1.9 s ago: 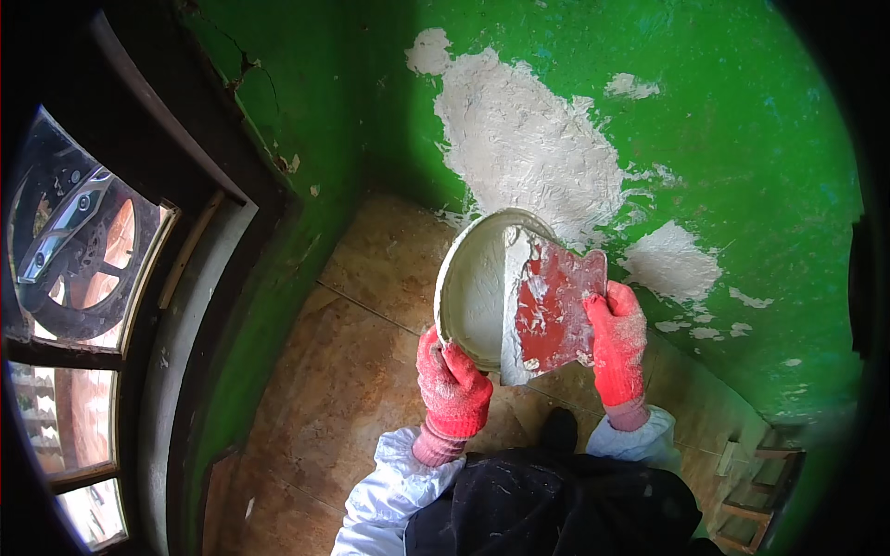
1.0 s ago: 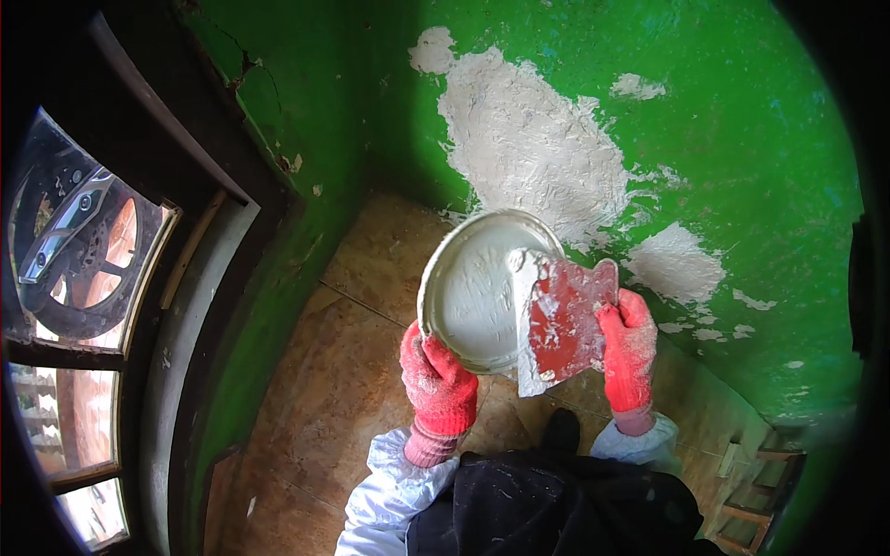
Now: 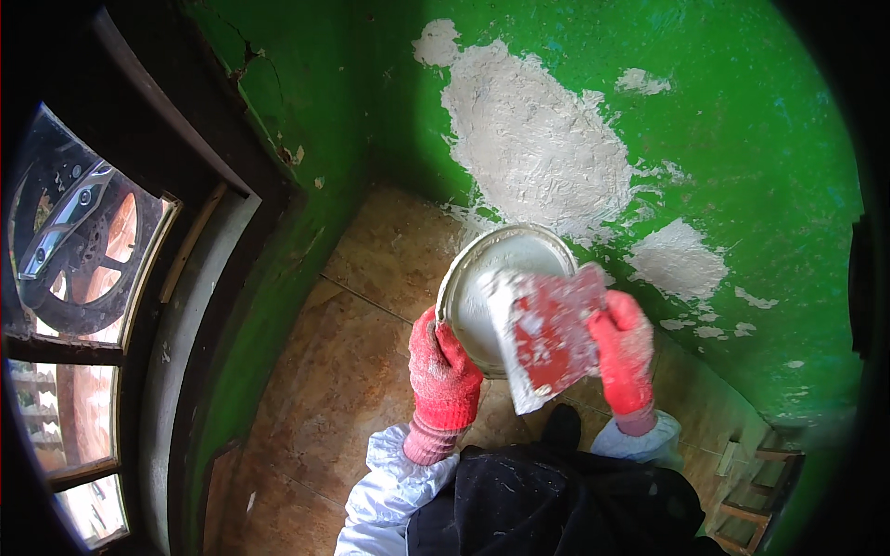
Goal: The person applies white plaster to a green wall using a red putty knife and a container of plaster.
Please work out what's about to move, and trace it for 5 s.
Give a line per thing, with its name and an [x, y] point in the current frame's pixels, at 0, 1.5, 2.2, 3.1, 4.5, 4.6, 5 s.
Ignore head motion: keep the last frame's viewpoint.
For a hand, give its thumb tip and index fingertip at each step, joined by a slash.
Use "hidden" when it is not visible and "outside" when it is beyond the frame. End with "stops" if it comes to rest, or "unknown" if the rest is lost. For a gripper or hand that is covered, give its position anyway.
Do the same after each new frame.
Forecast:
round white plastic bucket lid: [489, 285] [490, 259] [487, 267] [489, 271] [407, 298] [402, 309] [362, 327]
wide red putty knife: [548, 334] [622, 275] [642, 176] [649, 173] [621, 179] [594, 151] [597, 150]
left hand: [443, 325]/[442, 308] [390, 275]/[398, 267] [405, 278]/[412, 276] [409, 279]/[417, 277] [310, 300]/[315, 294] [300, 317]/[306, 312] [272, 369]/[281, 370]
right hand: [586, 319]/[586, 301] [669, 296]/[641, 270] [636, 214]/[632, 210] [644, 215]/[640, 220] [619, 221]/[607, 225] [597, 196]/[589, 197] [598, 191]/[578, 205]

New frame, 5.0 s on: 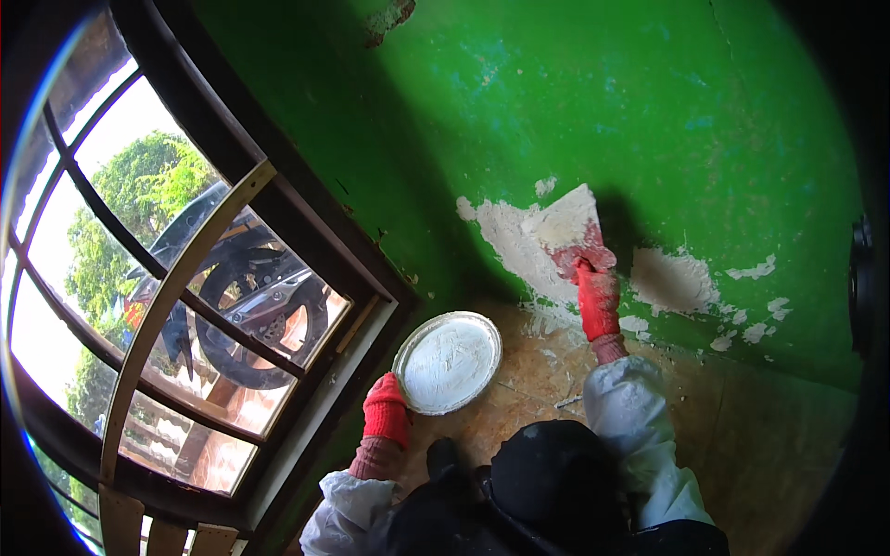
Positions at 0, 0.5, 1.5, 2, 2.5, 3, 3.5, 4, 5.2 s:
round white plastic bucket lid: [448, 363] [477, 346] [495, 355] [498, 358] [502, 361] [502, 365] [493, 346] [476, 337] [473, 335]
wide red putty knife: [572, 234] [583, 229] [568, 234] [522, 251] [522, 254] [572, 285] [619, 311] [521, 343] [550, 331]
left hand: [396, 378]/[401, 385] [428, 363]/[442, 371] [447, 371]/[455, 374] [452, 375]/[460, 377] [457, 378]/[464, 378] [454, 382]/[462, 383] [448, 368]/[453, 368] [449, 368]/[459, 365] [448, 369]/[446, 363]
right hand: [578, 259]/[579, 274] [590, 256]/[587, 259] [576, 259]/[583, 273] [537, 268]/[550, 275] [539, 274]/[557, 280] [583, 307]/[589, 304] [636, 324]/[634, 316] [544, 338]/[534, 321] [574, 325]/[577, 292]

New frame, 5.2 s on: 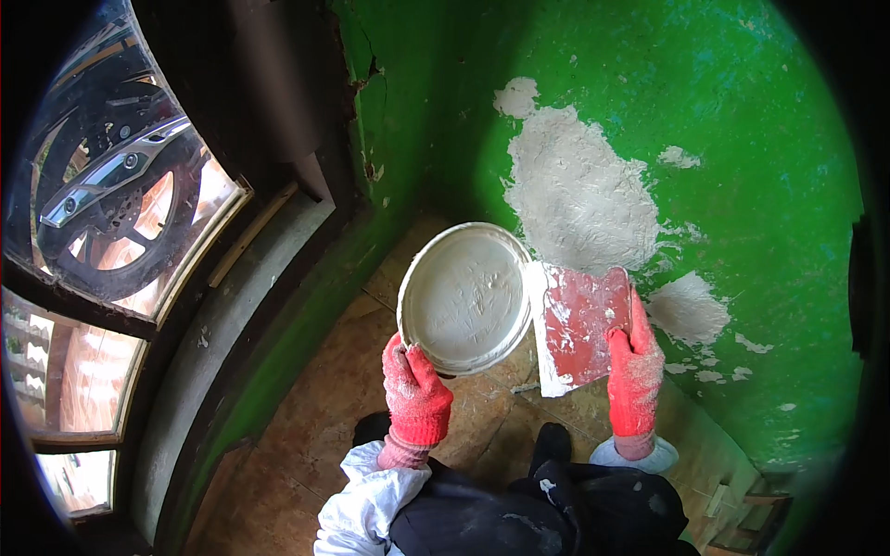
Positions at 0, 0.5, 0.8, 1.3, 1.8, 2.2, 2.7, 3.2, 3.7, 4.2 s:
round white plastic bucket lid: [466, 297] [488, 319] [490, 326] [486, 347] [483, 336] [465, 345] [474, 387] [472, 399] [463, 422] [463, 406]
wide red putty knife: [577, 325] [570, 326] [562, 324] [544, 332] [572, 347] [535, 368] [531, 345] [523, 354] [499, 390] [513, 363]
left hand: [416, 348]/[407, 332] [428, 346]/[426, 331] [431, 348]/[429, 333] [447, 345]/[446, 327] [419, 320]/[420, 306] [425, 304]/[429, 299] [440, 334]/[463, 311] [445, 359]/[472, 328] [444, 364]/[472, 329] [453, 336]/[475, 319]
right hand: [618, 334]/[632, 292] [614, 334]/[631, 290] [610, 332]/[623, 290] [594, 333]/[603, 290] [616, 336]/[619, 293] [579, 355]/[576, 316] [580, 328]/[575, 289] [575, 339]/[565, 299] [549, 360]/[532, 326] [567, 337]/[557, 299]

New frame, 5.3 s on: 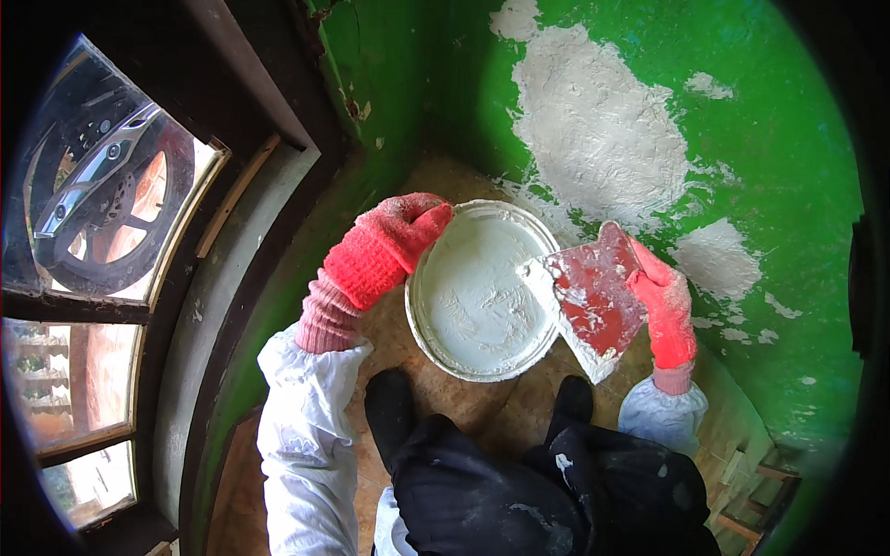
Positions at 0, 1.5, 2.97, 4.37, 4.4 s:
round white plastic bucket lid: [484, 291] [485, 258] [511, 251] [536, 240] [536, 240]
wide red putty knife: [587, 299] [570, 313] [582, 292] [691, 193] [691, 194]
left hand: [449, 211]/[445, 215] [463, 190]/[456, 188] [433, 234]/[432, 226] [460, 228]/[461, 228] [460, 228]/[462, 228]
right hand: [623, 279]/[623, 241] [613, 281]/[595, 252] [620, 275]/[624, 240] [673, 231]/[673, 232] [673, 230]/[674, 231]

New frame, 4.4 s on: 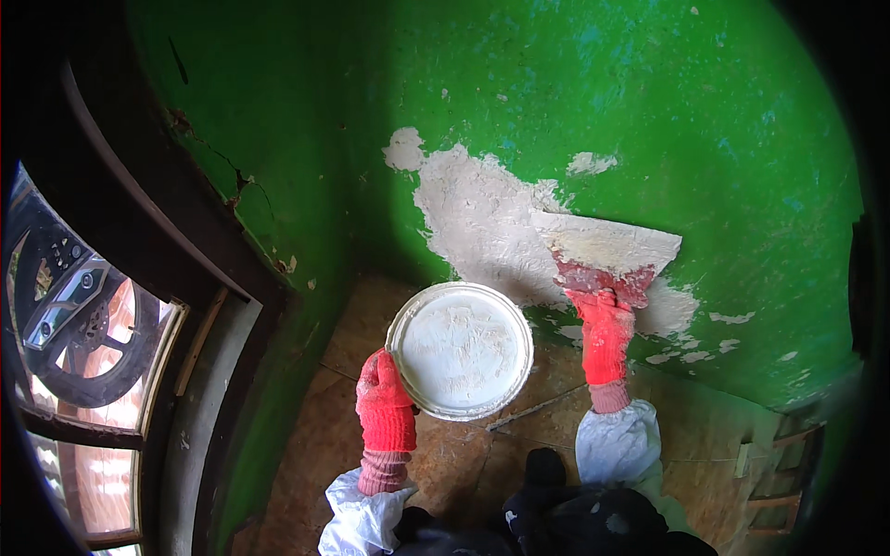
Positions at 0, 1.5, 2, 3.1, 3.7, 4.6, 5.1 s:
round white plastic bucket lid: [459, 350] [463, 356] [446, 358] [415, 356] [409, 351] [419, 360] [443, 372]
wide red putty knife: [606, 257] [615, 240] [584, 239] [549, 262] [500, 393] [511, 371] [503, 403]
left hand: [389, 355]/[394, 352] [391, 361]/[396, 359] [373, 365]/[382, 361] [346, 381]/[353, 374] [345, 382]/[353, 372] [368, 398]/[363, 388] [391, 390]/[389, 382]
right hand: [595, 297]/[596, 297] [612, 283]/[612, 289] [596, 283]/[594, 290] [572, 302]/[575, 304] [538, 385]/[536, 372] [552, 372]/[552, 349] [546, 393]/[546, 372]

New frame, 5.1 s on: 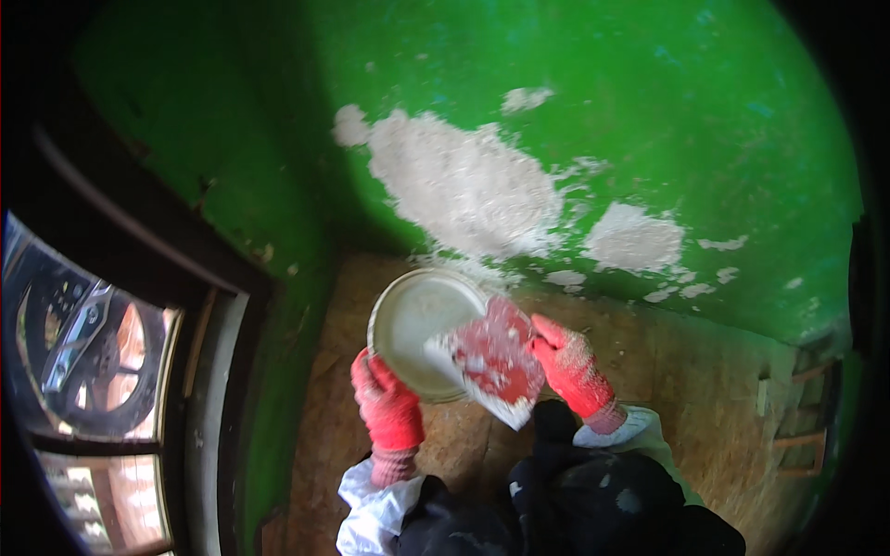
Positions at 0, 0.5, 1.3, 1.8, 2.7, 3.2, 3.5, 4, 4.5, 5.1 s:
round white plastic bucket lid: [424, 334] [419, 337] [422, 337] [422, 343] [423, 353] [446, 366] [435, 364] [433, 349] [429, 344] [418, 332]
wide red putty knife: [492, 357] [516, 335] [520, 318] [492, 336] [496, 352] [502, 332] [495, 347] [528, 331] [493, 381] [492, 380]
right hand: [533, 342]/[532, 321] [555, 318]/[554, 292] [556, 307]/[559, 280] [537, 321]/[539, 291] [537, 335]/[534, 306] [546, 318]/[543, 291] [542, 328]/[537, 300] [567, 316]/[567, 290] [535, 351]/[525, 327] [530, 347]/[523, 326]

